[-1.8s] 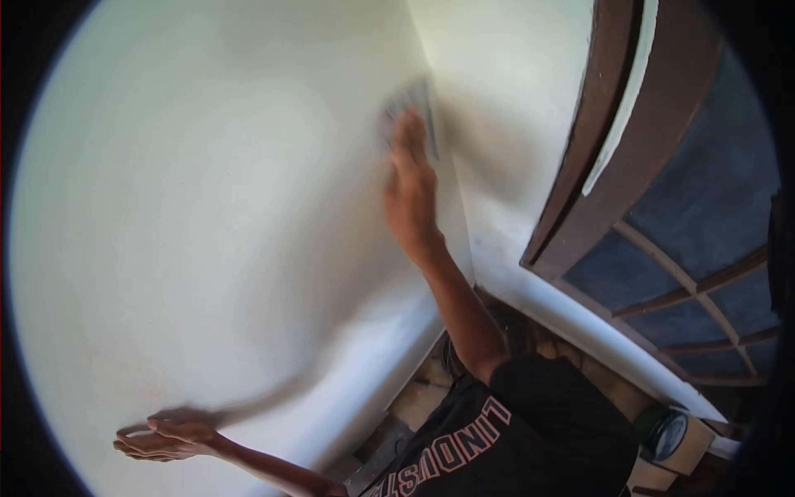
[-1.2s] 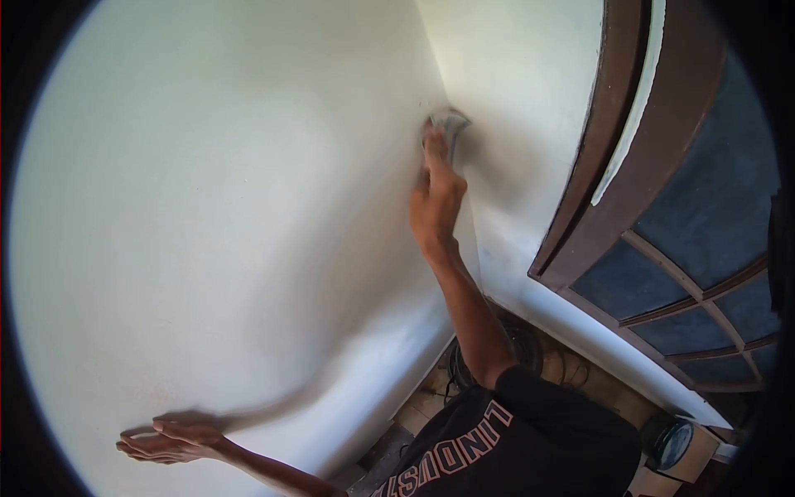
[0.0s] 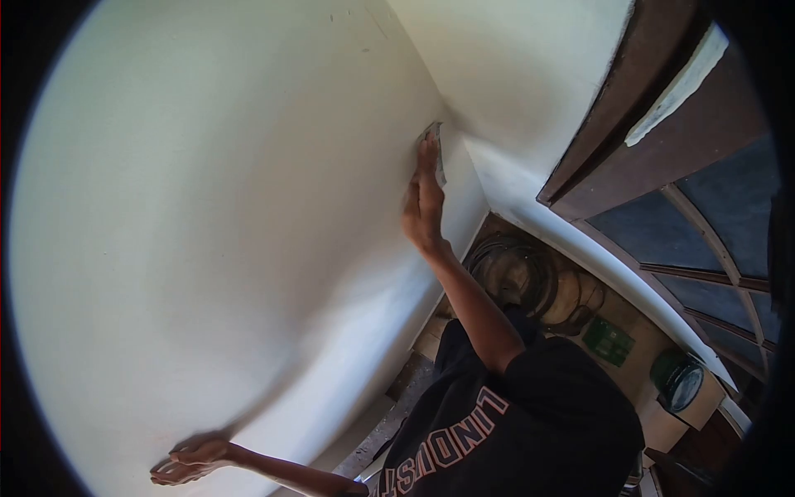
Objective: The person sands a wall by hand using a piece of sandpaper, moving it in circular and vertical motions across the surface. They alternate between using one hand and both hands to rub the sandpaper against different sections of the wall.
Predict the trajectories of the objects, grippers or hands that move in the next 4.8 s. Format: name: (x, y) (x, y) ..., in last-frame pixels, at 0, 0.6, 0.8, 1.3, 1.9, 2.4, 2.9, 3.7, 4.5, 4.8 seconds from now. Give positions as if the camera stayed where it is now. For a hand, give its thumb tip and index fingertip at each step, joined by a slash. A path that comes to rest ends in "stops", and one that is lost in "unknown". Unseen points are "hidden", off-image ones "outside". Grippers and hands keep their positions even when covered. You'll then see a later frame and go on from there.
sheet of sandpaper with printed backing: (432, 149) (459, 158) (420, 126) (450, 153) (449, 175) (425, 146) (436, 179) (430, 179) (391, 195) (411, 221)
left hand: (169, 459)/(150, 471) (170, 458)/(153, 471) (171, 458)/(151, 469) (167, 457)/(150, 467) (168, 452)/(156, 463) (170, 450)/(154, 464) (169, 450)/(156, 460) (166, 445)/(156, 458) (175, 445)/(154, 468) (209, 485)/(199, 495)
right hand: (423, 180)/(424, 146) (448, 183)/(450, 150) (424, 177)/(417, 134) (443, 186)/(442, 149) (445, 187)/(449, 162) (424, 191)/(421, 159) (430, 199)/(425, 176) (432, 206)/(427, 180) (397, 227)/(382, 199) (406, 241)/(390, 212)

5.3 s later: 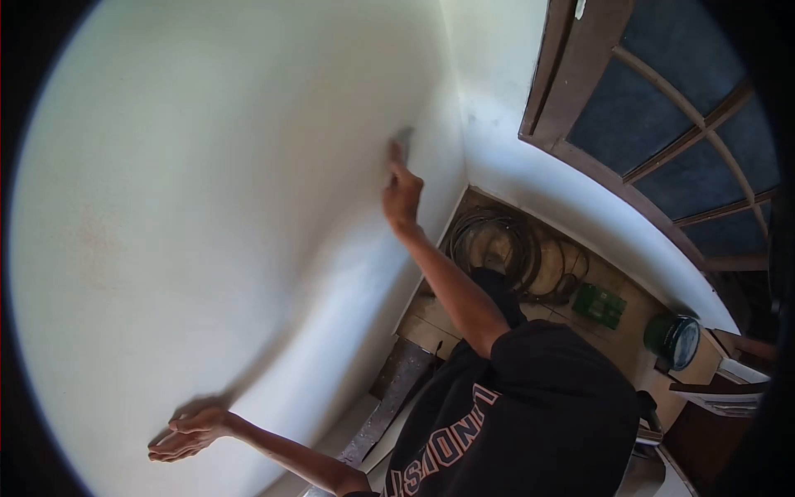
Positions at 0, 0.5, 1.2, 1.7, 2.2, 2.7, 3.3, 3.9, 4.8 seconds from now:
sheet of sandpaper with printed backing: (402, 144) (345, 188) (401, 206) (159, 340) (122, 355) hidden hidden (69, 428) hidden
left hand: (167, 427)/(147, 445) (170, 429)/(149, 448) (170, 419)/(152, 438) (198, 408)/(171, 415) (150, 348)/(97, 351) unknown
right hand: (392, 182)/(382, 151) (353, 237)/(331, 207) (400, 231)/(393, 210) (210, 363)/(186, 379) (258, 170)/(211, 161) (296, 168)/(257, 119) unknown

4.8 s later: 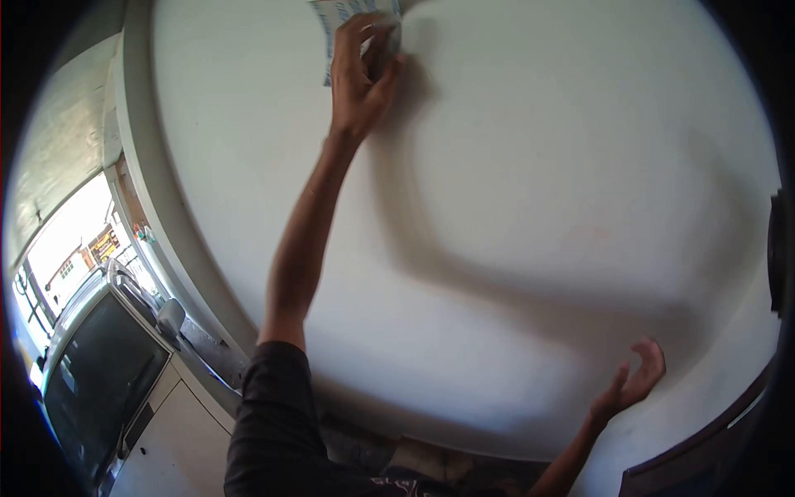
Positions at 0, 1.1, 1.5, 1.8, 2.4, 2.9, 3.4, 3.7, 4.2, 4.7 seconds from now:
sheet of sandpaper with printed backing: (355, 34) (460, 123) (392, 86) (388, 69) (391, 73) (343, 118) (372, 202) (334, 221) (291, 213) (299, 213)
left hand: (413, 53)/(395, 19) (485, 149)/(491, 100) (453, 122)/(427, 66) (402, 108)/(396, 51) (410, 80)/(388, 24) (409, 144)/(385, 103) (389, 225)/(363, 193) (356, 241)/(328, 218) (324, 230)/(299, 208) (344, 239)/(312, 217)
right hand: (626, 358)/(651, 344) (577, 152)/(582, 106) (580, 157)/(590, 109) (583, 158)/(594, 111) (577, 158)/(593, 112) unknown

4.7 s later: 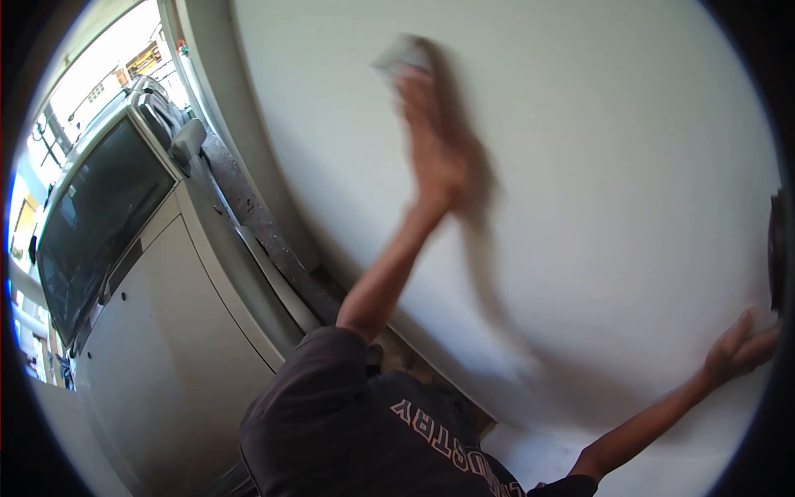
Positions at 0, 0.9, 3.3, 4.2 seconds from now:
sheet of sandpaper with printed backing: (407, 67) (424, 93) (249, 44) (333, 36)
left hand: (463, 137)/(427, 83) (440, 142)/(419, 92) (261, 53)/(270, 59) (357, 77)/(324, 37)

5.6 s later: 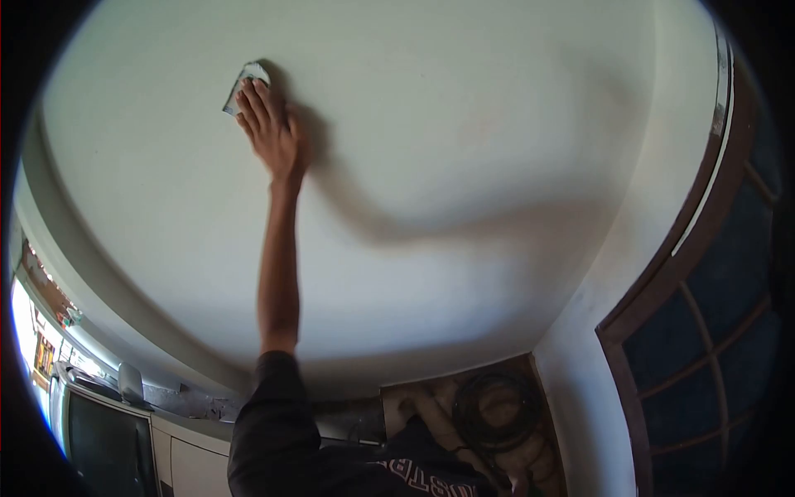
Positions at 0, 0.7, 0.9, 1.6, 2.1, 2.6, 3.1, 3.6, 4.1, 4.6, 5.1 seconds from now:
sheet of sandpaper with printed backing: (248, 89) (300, 35) (397, 75) (383, 55) (424, 135) (428, 134) (485, 158) (502, 99) (490, 217) (495, 221) (501, 252)
left hand: (306, 109)/(274, 83) (362, 67)/(347, 28) (394, 108)/(401, 63) (413, 96)/(409, 52) (438, 160)/(429, 116) (438, 162)/(447, 125) (471, 187)/(497, 159) (487, 119)/(515, 99) (467, 234)/(498, 213) (473, 243)/(506, 223) (485, 265)/(510, 250)
right hand: (500, 463)/(506, 461) (507, 109)/(528, 79) (499, 87)/(517, 54) (507, 88)/(521, 59) (508, 87)/(525, 58) (527, 87)/(536, 61) (560, 121)/(570, 96) (586, 164)/(599, 144) (526, 215)/(541, 188) (544, 262)/(564, 243) (545, 310)/(564, 294)

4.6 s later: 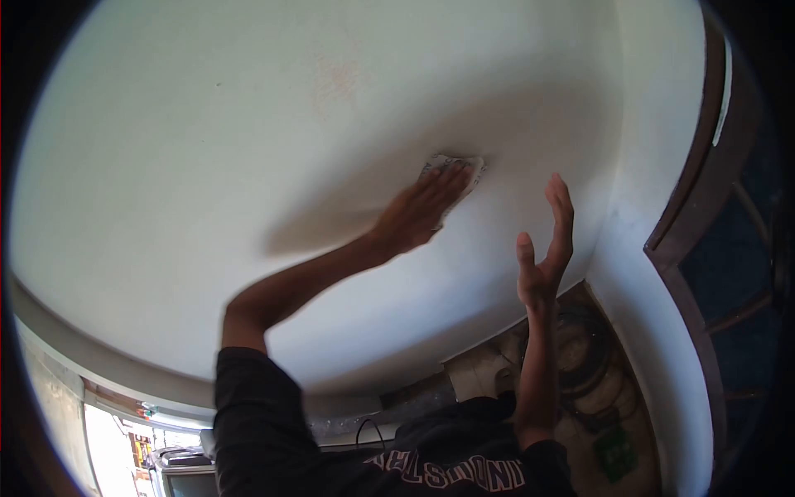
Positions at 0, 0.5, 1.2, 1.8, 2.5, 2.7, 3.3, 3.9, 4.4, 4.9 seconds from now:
sheet of sandpaper with printed backing: (451, 180) (483, 211) (514, 194) (540, 192) (568, 114) (568, 110) (551, 111) (579, 151) (576, 141) (561, 90)
left hand: (435, 218)/(464, 178) (469, 234)/(492, 204) (489, 210)/(519, 191) (516, 207)/(539, 188) (546, 142)/(572, 117) (554, 135)/(577, 106) (540, 147)/(559, 115) (546, 209)/(561, 172) (349, 202)/(313, 179) (358, 205)/(318, 181)
right hand: (522, 232)/(549, 186) (552, 291)/(578, 254) (587, 343)/(604, 314) (598, 342)/(619, 320) (618, 366)/(637, 347) (621, 352)/(638, 332) (595, 198)/(613, 162) (560, 159)/(584, 150) (579, 130)/(598, 122) (564, 87)/(570, 83)

